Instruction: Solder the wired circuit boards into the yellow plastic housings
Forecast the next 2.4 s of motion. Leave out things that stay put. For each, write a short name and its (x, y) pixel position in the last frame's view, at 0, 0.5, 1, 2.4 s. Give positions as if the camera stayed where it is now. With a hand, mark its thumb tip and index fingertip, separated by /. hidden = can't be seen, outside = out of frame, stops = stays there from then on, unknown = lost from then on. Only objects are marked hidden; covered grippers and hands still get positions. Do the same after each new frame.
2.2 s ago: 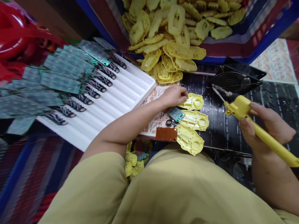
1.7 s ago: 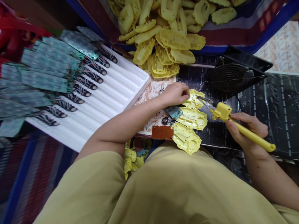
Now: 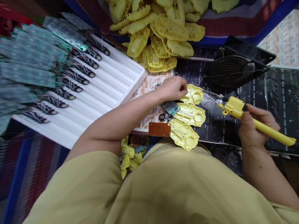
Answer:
yellow soldering gun: (245, 116) (243, 119) (222, 122) (231, 120)
right hand: (238, 112)/(244, 108) (235, 115)/(241, 111) (211, 121)/(218, 126) (219, 119)/(228, 115)

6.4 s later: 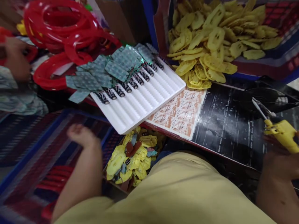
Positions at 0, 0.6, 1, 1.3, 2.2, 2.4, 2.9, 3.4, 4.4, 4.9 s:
yellow soldering gun: hidden (275, 147) (275, 148) (267, 140) (247, 119) (238, 116) (261, 135) (247, 133) (232, 139) (245, 136)
yellow plastic housing: hidden hidden (215, 89) (206, 133) (232, 114) (229, 113) (232, 131) (230, 132) (216, 137) (217, 135)
yellow plastic housing: hidden hidden (213, 83) (212, 121) (211, 120) (209, 122) (209, 122) (209, 122) (211, 119) (215, 116)
yellow plastic housing: hidden hidden hidden hidden hidden hidden (205, 84) (196, 108) (204, 102) (204, 100)
left hand: (88, 121)/(83, 112) (205, 85)/(217, 68) (207, 87)/(219, 88) (205, 122)/(217, 133) (214, 131)/(219, 126) (209, 99)/(214, 92) (204, 79)/(207, 79) (190, 120)/(193, 117) (204, 125)/(213, 116) (170, 69)/(168, 61)

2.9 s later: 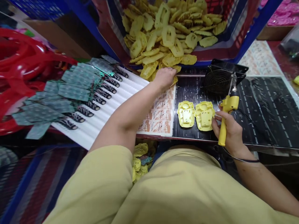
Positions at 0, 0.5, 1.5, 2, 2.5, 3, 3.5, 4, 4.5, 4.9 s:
yellow soldering gun: (227, 112) (217, 113) (206, 123) (212, 118) (214, 116) (216, 107) (216, 118) (218, 114) (210, 119) (209, 122)
yellow plastic housing: (205, 116) (204, 118) (193, 125) (191, 124) (193, 124) (192, 124) (189, 128) (195, 122) (192, 122) (193, 124)
yellow plastic housing: (186, 114) (186, 114) (182, 111) (181, 108) stops
yellow plastic housing: (172, 80) (167, 105) (174, 97) stops
wired circuit board: hidden hidden hidden hidden (118, 54) (189, 113) (193, 128) (168, 135) (168, 130) (168, 133)
left hand: (170, 75)/(174, 74) (167, 118)/(171, 113) (183, 118)/(189, 106) (136, 74)/(132, 66) (120, 58)/(125, 63) (187, 110)/(192, 106) (191, 117)/(195, 114) (190, 115)/(186, 116) (194, 113)/(187, 115) (185, 121)/(187, 123)
right hand: (213, 119)/(214, 113) (206, 125)/(206, 119) (196, 132)/(196, 123) (202, 119)/(201, 111) (204, 120)/(203, 110) (198, 123)/(198, 113) (197, 126)/(201, 124) (203, 131)/(203, 120) (198, 128)/(199, 125) (195, 130)/(198, 127)

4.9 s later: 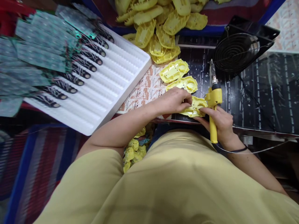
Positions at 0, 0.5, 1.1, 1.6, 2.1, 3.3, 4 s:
yellow soldering gun: (214, 105) (265, 129) (232, 134) (236, 135) (244, 128) (246, 119) (247, 126)
right hand: (197, 113)/(200, 110) (245, 137)/(268, 120) (222, 135)/(225, 137) (232, 138)/(230, 136) (229, 127)/(242, 115) (239, 124)/(240, 123) (238, 127)/(245, 115)

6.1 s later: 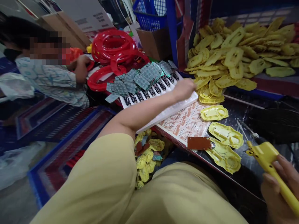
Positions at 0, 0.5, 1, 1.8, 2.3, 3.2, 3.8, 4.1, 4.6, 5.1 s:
yellow soldering gun: hidden (265, 161) (275, 163) (277, 154) (298, 206) (275, 190) outside outside (292, 201) (281, 198)
yellow plastic housing: (226, 135) (226, 135) (226, 135) (234, 140) stops
wired circuit board: hidden (169, 64) (189, 96) hidden hidden hidden hidden hidden hidden hidden
left hand: (191, 89)/(194, 92) (178, 67)/(175, 71) (194, 78)/(189, 81) (223, 135)/(225, 138) (221, 134)/(222, 137) (224, 134)/(225, 135) (224, 134)/(225, 135) (223, 134)/(224, 134) (225, 131)/(226, 134) (224, 135)/(223, 137)

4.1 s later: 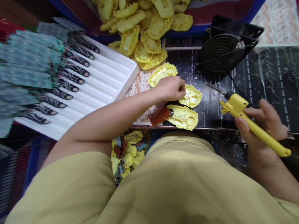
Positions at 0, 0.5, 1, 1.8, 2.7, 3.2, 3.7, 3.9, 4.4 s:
yellow soldering gun: (244, 117) (234, 122) (228, 124) hidden (206, 93) (209, 98) (201, 82) (198, 74) (197, 75)
yellow plastic housing: (163, 74) (163, 74) (163, 74) (163, 74) (170, 74) (175, 80) (175, 80) (175, 80) (184, 83)
wired circuit board: hidden hidden hidden hidden hidden hidden (71, 27) (87, 38) (158, 89)
left hand: (181, 95)/(182, 95) (181, 92)/(184, 94) (181, 96)/(182, 98) (182, 94)/(183, 97) (166, 81)/(168, 77) (82, 39)/(92, 39) (65, 21)/(72, 22) (64, 7)/(68, 12) (169, 76)/(169, 77)
right hand: (230, 117)/(249, 102) (222, 121)/(230, 112) (217, 123)/(224, 126) unknown

